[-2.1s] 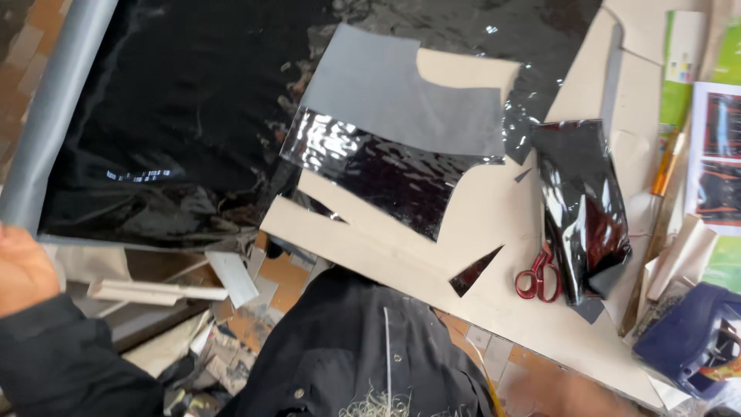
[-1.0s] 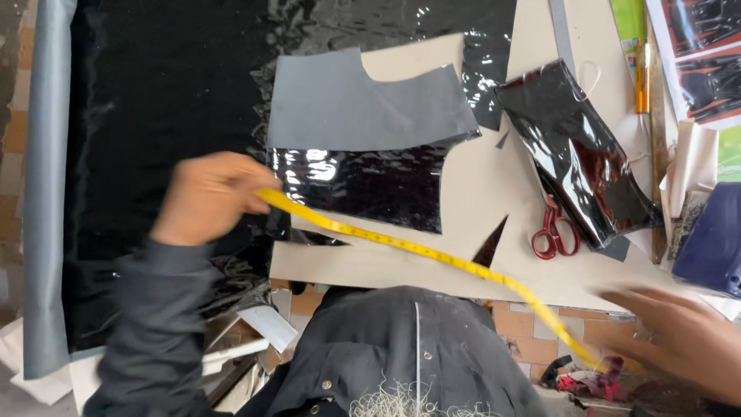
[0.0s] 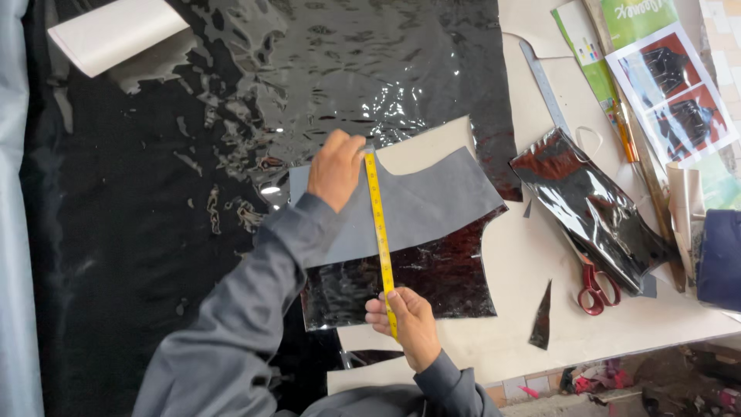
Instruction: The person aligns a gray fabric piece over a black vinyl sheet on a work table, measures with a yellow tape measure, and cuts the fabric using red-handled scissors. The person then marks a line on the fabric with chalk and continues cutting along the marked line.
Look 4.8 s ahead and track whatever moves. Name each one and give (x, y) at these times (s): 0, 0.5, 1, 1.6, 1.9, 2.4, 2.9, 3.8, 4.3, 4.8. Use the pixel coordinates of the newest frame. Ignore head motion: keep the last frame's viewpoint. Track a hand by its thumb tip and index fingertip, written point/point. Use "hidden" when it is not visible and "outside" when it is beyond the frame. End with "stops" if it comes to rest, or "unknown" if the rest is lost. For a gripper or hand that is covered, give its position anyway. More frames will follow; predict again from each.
yellow tape measure: (381, 232) (381, 236) (383, 247) (555, 291) (584, 401) (482, 378) (418, 336) (390, 236) (391, 240) (392, 234)
left hand: (364, 157)/(364, 145) (376, 182)/(371, 156) (374, 181)/(368, 155) (496, 386)/(528, 339) (452, 397)/(449, 385) (433, 355)/(422, 351) (419, 341)/(411, 330) (377, 201)/(373, 172) (380, 209)/(377, 169) (383, 201)/(380, 162)
right hand: (393, 290)/(381, 298) (390, 293)/(379, 304) (398, 320)/(386, 331) (645, 328)/(616, 315) (703, 369)/(694, 338) (525, 416)/(529, 408) (428, 348)/(425, 346) (400, 280)/(391, 288) (398, 281)/(389, 288) (408, 313)/(399, 323)

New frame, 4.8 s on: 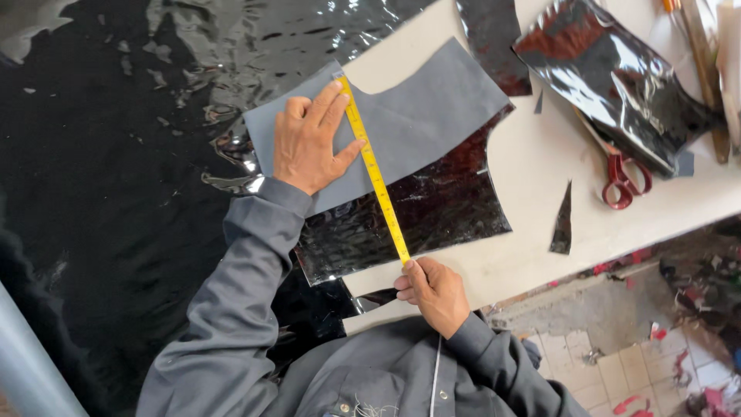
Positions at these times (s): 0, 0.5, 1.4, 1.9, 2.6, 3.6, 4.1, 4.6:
yellow tape measure: (377, 183) (376, 182) (337, 79) (338, 67) (337, 57) (335, 59) (321, 63) (324, 59)
left hand: (359, 146)/(344, 98) (362, 146)/(348, 99) (320, 132)/(311, 125) (326, 49)/(320, 35) (328, 50)/(329, 12) (313, 88)/(314, 63) (317, 94)/(322, 68) (318, 93)/(322, 65)
right hand: (411, 264)/(404, 274) (402, 265)/(401, 285) (347, 87)/(337, 100) (350, 84)/(342, 105) (348, 81)/(340, 100) (340, 80)/(336, 101) stops

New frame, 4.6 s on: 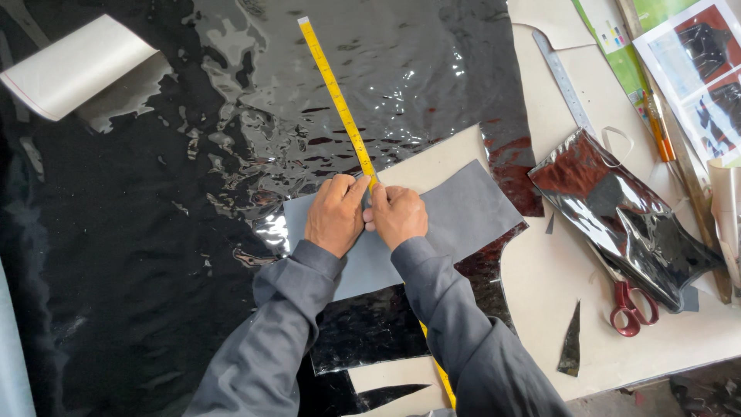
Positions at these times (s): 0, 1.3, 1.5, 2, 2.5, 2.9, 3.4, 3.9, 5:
yellow tape measure: (368, 171) (373, 214) (374, 215) (371, 200) (401, 237) (393, 263) (397, 268) (348, 198) (351, 182)
left hand: (360, 198)/(367, 177) (383, 230)/(365, 186) (385, 254)/(364, 186) (385, 259)/(366, 180) (402, 266)/(377, 186) (396, 283)/(371, 206) (402, 292)/(378, 220) (346, 251)/(355, 157) (355, 232)/(361, 147)
right hand: (376, 187)/(370, 204) (406, 303)/(399, 321) (404, 302)/(399, 322) (398, 302)/(389, 312) (477, 389)/(472, 378) (522, 387)/(518, 373) (573, 370)/(580, 357) (554, 370)/(556, 364) (547, 358)/(549, 367)

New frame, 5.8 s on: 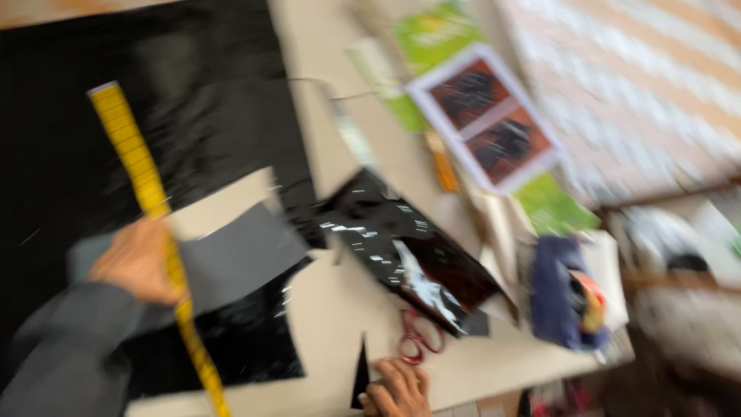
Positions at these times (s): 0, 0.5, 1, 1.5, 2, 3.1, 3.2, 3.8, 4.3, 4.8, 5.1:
yellow tape measure: (174, 261) (191, 290) (189, 278) outside (162, 403) (131, 372) (129, 373) (145, 377) stops
left hand: (190, 286)/(182, 213) (197, 304)/(158, 237) (209, 341)/(223, 312) (161, 399)/(172, 395) (95, 360)/(102, 359) (104, 324)/(90, 301) (104, 324)/(88, 301) (119, 326)/(104, 302) (123, 322)/(108, 299) stops
right hand: (364, 393)/(378, 390) (271, 375)/(275, 354) (231, 349)/(238, 338) outside/(335, 385) (193, 410)/(199, 414) (145, 390)/(147, 399) (144, 391)/(146, 399) (167, 405)/(171, 416) (172, 416)/outside stops

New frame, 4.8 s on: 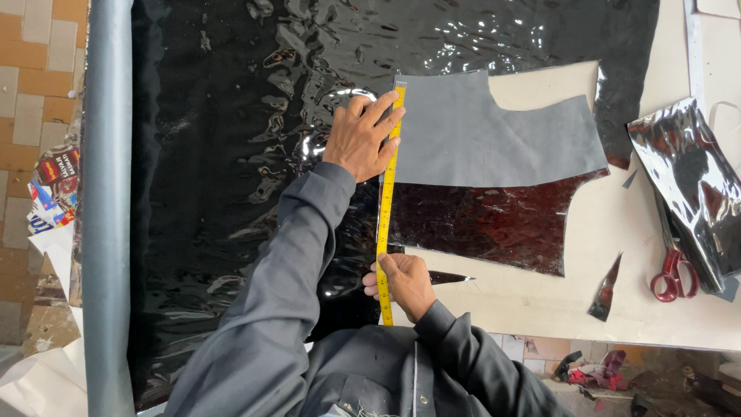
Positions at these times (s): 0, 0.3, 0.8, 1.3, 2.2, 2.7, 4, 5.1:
yellow tape measure: (386, 208) (386, 206) (394, 190) (397, 126) (397, 116) (398, 122) (395, 148) (390, 148)
left hand: (396, 143)/(400, 112) (396, 144)/(400, 112) (389, 132)/(397, 95) (371, 111)/(378, 83) (372, 72)/(385, 52) (379, 94)/(401, 90) (377, 95)/(398, 94) (395, 136)/(390, 98)
right hand: (384, 254)/(373, 268) (384, 254)/(374, 269) (393, 233)/(382, 247) (404, 106)/(391, 120) (404, 109)/(390, 124) (402, 127)/(389, 142) (389, 218)/(380, 233) (385, 219)/(376, 234)

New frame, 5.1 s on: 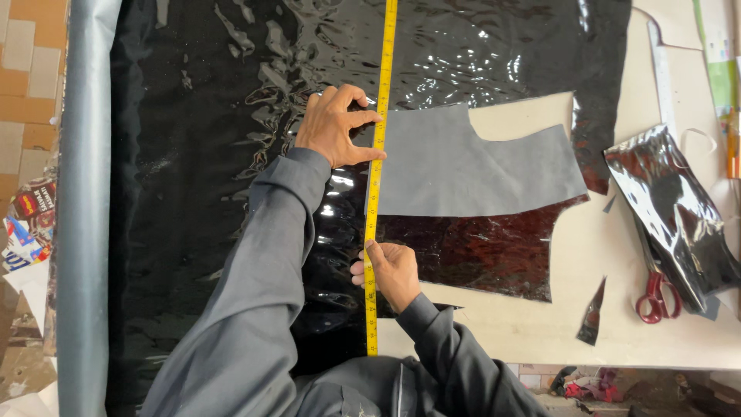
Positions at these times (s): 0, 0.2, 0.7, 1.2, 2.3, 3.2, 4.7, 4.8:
yellow tape measure: (375, 180) (376, 169) (431, 149) (400, 157) (429, 146) stops
gray-backed vinyl pattern piece: (477, 171) (477, 171) (477, 171) (477, 171) (496, 128) (480, 129) hidden (736, 233)
glossy black vinyl pattern piece: (467, 251) (467, 251) (467, 251) (467, 251) (486, 208) (471, 214) stops
red-handled scissors: (655, 287) (655, 287) (655, 287) (655, 287) (638, 272) (626, 270) (464, 373) (465, 375)
left hand: (381, 161)/(377, 124) (378, 151)/(373, 114) (390, 136)/(383, 99) (382, 140)/(381, 103) (450, 162)/(472, 128) (439, 74)/(433, 69) unknown
right hand: (370, 241)/(362, 255) (370, 238)/(368, 262) (588, 279)/(588, 275) (505, 255)/(521, 235) (622, 289)/(640, 277) (609, 288)/(623, 281) (443, 388)/(435, 394) (445, 391)/(436, 395)

